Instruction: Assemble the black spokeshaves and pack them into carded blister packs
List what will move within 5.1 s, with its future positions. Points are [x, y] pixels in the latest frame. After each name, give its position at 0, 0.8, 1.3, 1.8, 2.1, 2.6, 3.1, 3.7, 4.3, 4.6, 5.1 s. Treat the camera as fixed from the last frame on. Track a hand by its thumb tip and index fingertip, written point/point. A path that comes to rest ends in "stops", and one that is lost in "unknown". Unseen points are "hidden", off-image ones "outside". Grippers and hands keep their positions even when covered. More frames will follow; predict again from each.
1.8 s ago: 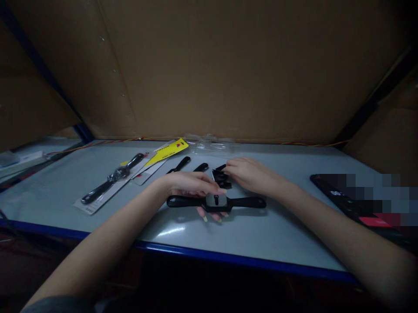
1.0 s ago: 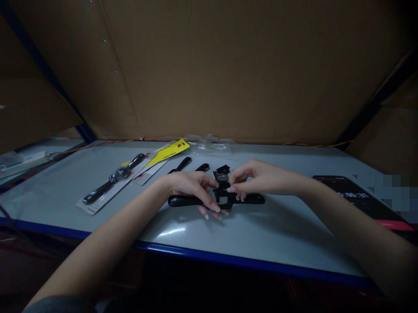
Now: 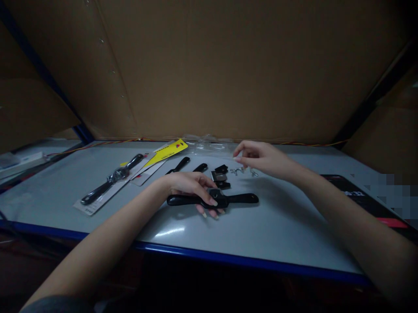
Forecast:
small silver screw: [235, 171] [234, 168] [215, 193] [212, 193] [213, 191] [213, 187] [212, 190] hidden hidden hidden hidden
left hand: [217, 207]/[225, 205] [216, 206]/[224, 205] [218, 206]/[225, 202] [218, 206]/[225, 205] [217, 205]/[226, 204] [218, 200]/[227, 200] stops
right hand: [236, 162]/[235, 160] [234, 170]/[234, 170] [217, 194]/[219, 193] [215, 191]/[220, 194] [216, 189]/[219, 194] [216, 188]/[220, 191] [216, 191]/[221, 195] [214, 188]/[217, 193] [213, 188]/[216, 191] [212, 187]/[218, 194] [216, 194]/[211, 192]

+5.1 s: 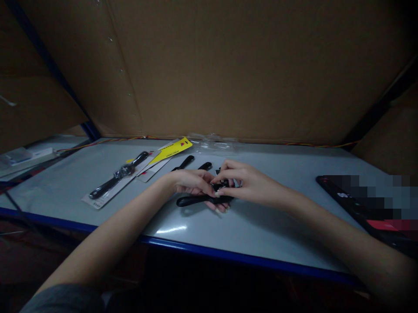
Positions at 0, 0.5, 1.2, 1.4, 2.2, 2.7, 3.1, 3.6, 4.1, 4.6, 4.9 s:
right hand: [221, 192]/[215, 190] [220, 187]/[222, 192] [218, 185]/[213, 185] [221, 183]/[217, 183] [218, 181]/[228, 194] [220, 188]/[229, 198] [225, 184]/[235, 195] [225, 186]/[234, 197] [222, 186]/[229, 199] [223, 188]/[228, 199] [220, 188]/[228, 190]

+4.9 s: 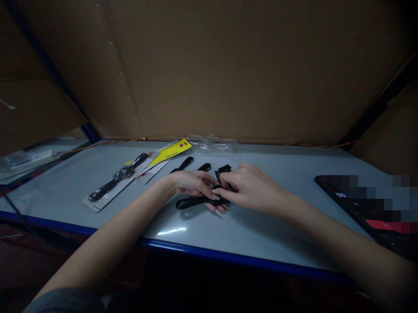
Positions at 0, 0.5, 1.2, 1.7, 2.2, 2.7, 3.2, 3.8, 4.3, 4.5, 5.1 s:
black spokeshave: [219, 197] [216, 188] [215, 184] [207, 164] [199, 161] [198, 166] [204, 165] [206, 161] [215, 157] [219, 168] [228, 151]
clear plastic blister: [212, 143] [212, 143] [212, 143] [212, 143] [212, 143] [210, 142] [210, 127] [204, 161] [232, 158] [226, 172] [228, 152]
left hand: [217, 202]/[225, 195] [224, 194]/[228, 186] [223, 191]/[224, 181] [212, 168]/[214, 160] [204, 160]/[205, 160] [208, 165]/[210, 162] [198, 145]/[212, 159] [211, 169]/[212, 157] [205, 160]/[224, 153] [207, 163]/[224, 151] [174, 157]/[170, 155]
right hand: [219, 189]/[227, 191] [224, 177]/[225, 179] [222, 178]/[225, 178] [236, 151]/[238, 154] [242, 148]/[241, 146] [231, 144]/[226, 141] [244, 124]/[232, 116] [238, 152]/[222, 141] [247, 128]/[214, 159] [228, 172]/[211, 163] [226, 158]/[225, 147]

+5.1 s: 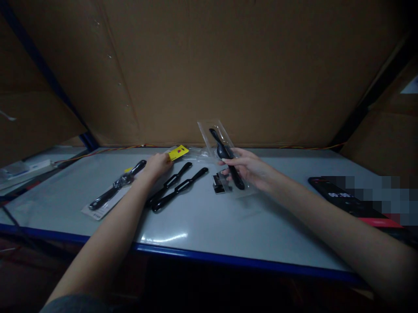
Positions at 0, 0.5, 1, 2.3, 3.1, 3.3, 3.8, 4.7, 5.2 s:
black spokeshave: [226, 156] [226, 157] [227, 169] [234, 178] [229, 182] [228, 185] [224, 191] hidden hidden
clear plastic blister: [226, 158] [225, 158] [230, 171] [238, 181] [232, 184] [231, 186] [228, 196] hidden hidden
yellow backing card: [168, 157] [166, 149] [159, 118] [136, 156] [129, 154] [131, 157] [177, 165] [212, 173] [171, 131]
left hand: [174, 163]/[170, 161] [172, 151]/[176, 141] [162, 138]/[170, 137] [119, 129]/[127, 144] [111, 131]/[122, 142] [111, 130]/[122, 141] [158, 135]/[164, 148] [207, 163]/[208, 158] [166, 146]/[166, 141]
right hand: [224, 163]/[223, 153] [222, 165]/[222, 154] [230, 178]/[218, 164] [248, 185]/[224, 175] [242, 188]/[217, 176] [241, 193]/[216, 181] [216, 186]/[204, 182] [221, 196]/[204, 167] [223, 158]/[220, 153]

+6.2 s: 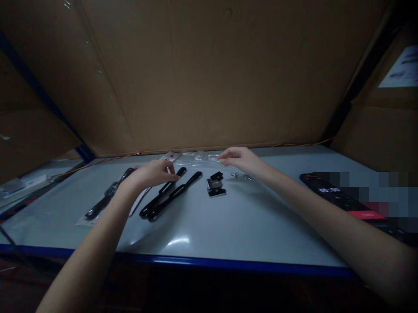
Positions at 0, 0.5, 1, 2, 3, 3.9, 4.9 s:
black spokeshave: [178, 191] [181, 193] [196, 165] [204, 175] [204, 178] [205, 179] [216, 187]
black blade cap: [216, 176] [216, 176] [217, 178] [212, 163] [231, 170] [231, 173] hidden
left hand: [178, 179]/[173, 177] [192, 194]/[182, 190] [203, 161]/[197, 162] [201, 166]/[207, 171] [203, 171]/[207, 174] [205, 172]/[209, 177] [217, 181]/[219, 181]
right hand: [221, 162]/[220, 162] [219, 165]/[218, 165] [218, 180]/[220, 174] [218, 161]/[214, 164] [219, 177]/[220, 173] [223, 193]/[222, 181] [214, 180]/[225, 183]

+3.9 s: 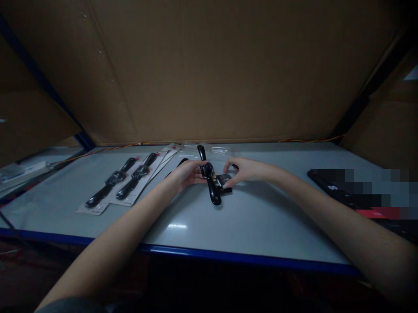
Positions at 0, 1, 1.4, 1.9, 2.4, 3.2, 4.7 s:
black spokeshave: [208, 171] [219, 179] [217, 177] [219, 179] [223, 183] [218, 180] [218, 178]
black blade cap: [234, 166] hidden hidden hidden hidden [233, 158] [217, 177]
left hand: [208, 164]/[212, 169] [221, 173]/[223, 173] [221, 177]/[221, 171] [219, 172]/[224, 172] [223, 178]/[227, 176] [226, 182]/[223, 176] [219, 172]/[220, 171]
right hand: [225, 186]/[225, 174] [218, 172]/[229, 175] [215, 167]/[227, 175] [224, 173]/[235, 178] [224, 177]/[234, 181] [229, 160]/[219, 151] [221, 157]/[221, 153]

